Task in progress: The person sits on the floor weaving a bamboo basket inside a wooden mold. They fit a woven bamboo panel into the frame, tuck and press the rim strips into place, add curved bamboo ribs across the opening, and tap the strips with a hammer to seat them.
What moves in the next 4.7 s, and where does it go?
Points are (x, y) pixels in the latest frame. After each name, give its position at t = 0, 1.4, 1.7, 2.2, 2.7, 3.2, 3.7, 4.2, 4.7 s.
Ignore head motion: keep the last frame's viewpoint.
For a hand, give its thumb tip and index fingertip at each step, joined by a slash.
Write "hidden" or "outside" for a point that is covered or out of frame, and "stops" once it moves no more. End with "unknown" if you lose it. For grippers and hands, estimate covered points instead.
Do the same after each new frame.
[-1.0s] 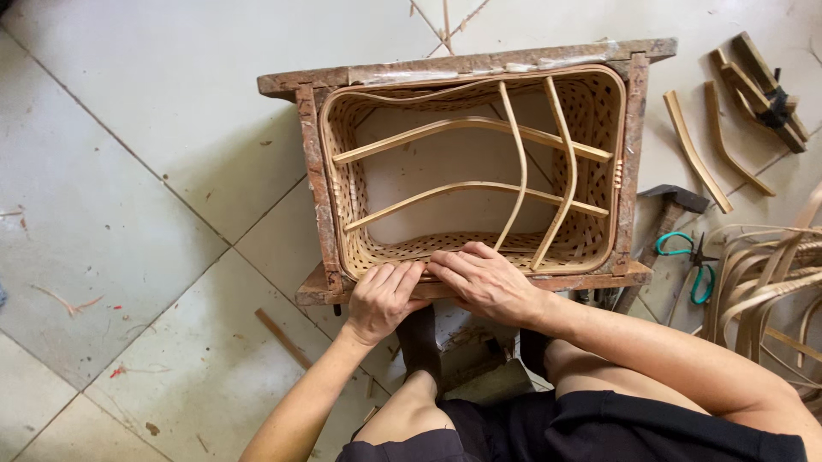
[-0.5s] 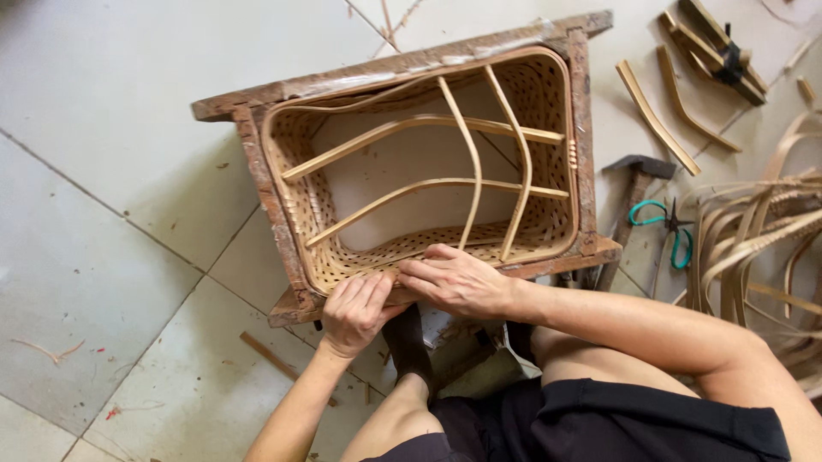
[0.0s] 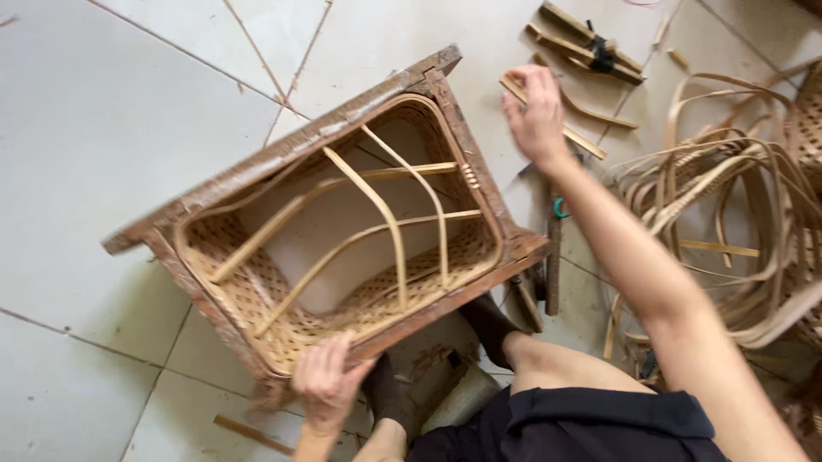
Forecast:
wooden mold with woven basket: (337, 231) (360, 221) stops
pale curved bamboo rib: (563, 128) hidden (432, 216) (372, 250) (379, 243) (374, 246) (351, 238) (348, 249) (348, 249)
left hand: (373, 357)/(347, 330) (399, 336)/(376, 317) (403, 330)/(380, 313) (408, 332)/(379, 315) (295, 168)/(283, 155) (289, 166)/(280, 164) (256, 198)/(246, 187) (251, 199)/(241, 191) (246, 201)/(236, 194)
right hand: (503, 88)/(509, 70) (530, 25)/(529, 22) (430, 64)/(414, 66) (321, 149)/(328, 157) (331, 164)/(337, 156) (324, 175)/(327, 171) (279, 171)/(237, 141) (276, 173)/(244, 147) (273, 175)/(236, 152)

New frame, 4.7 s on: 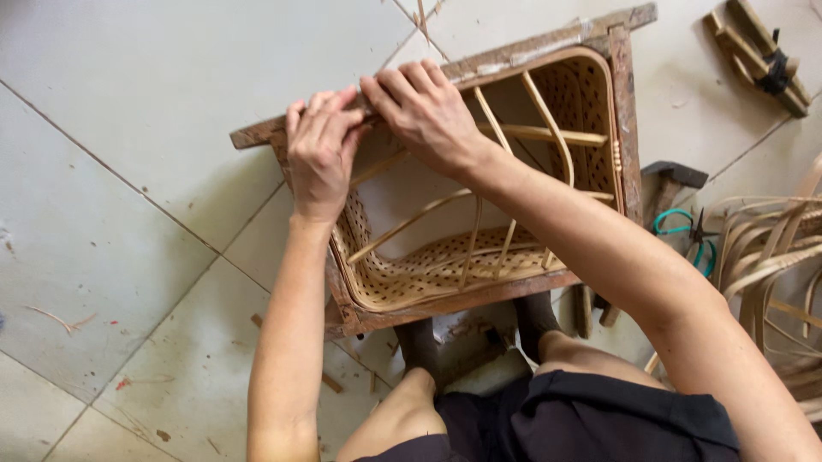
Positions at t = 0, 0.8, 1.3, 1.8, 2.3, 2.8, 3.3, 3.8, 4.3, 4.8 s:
wooden mold with woven basket: (465, 180) (455, 198) (468, 180) (466, 170) (474, 172) (470, 177) (466, 176) (436, 182) (468, 159) (476, 152)
brown curved bamboo rib: hidden hidden hidden (438, 220) (449, 206) (463, 212) (449, 216) (429, 198) stops
hammer with wooden handle: (660, 205) (660, 205) (660, 205) (660, 205) (660, 205) (660, 205) (660, 205) (660, 205) (660, 205) (669, 130)
left hand: (360, 124)/(355, 115) (349, 137)/(338, 129) (361, 124)/(358, 115) (378, 99)/(371, 92) (386, 95)/(378, 90) (378, 102)/(370, 97) (375, 100)/(370, 95) (339, 274)/(314, 247) (356, 262)/(322, 224) (362, 246)/(327, 213)
right hand: (391, 106)/(368, 70) (697, 32)/(688, 36) (712, 17)/(712, 9) (411, 78)/(411, 81) (409, 95)/(412, 99) (415, 124)/(423, 121) (401, 126)/(401, 118) (647, 201)/(673, 194) (664, 219)/(713, 194) (663, 145)/(663, 96)

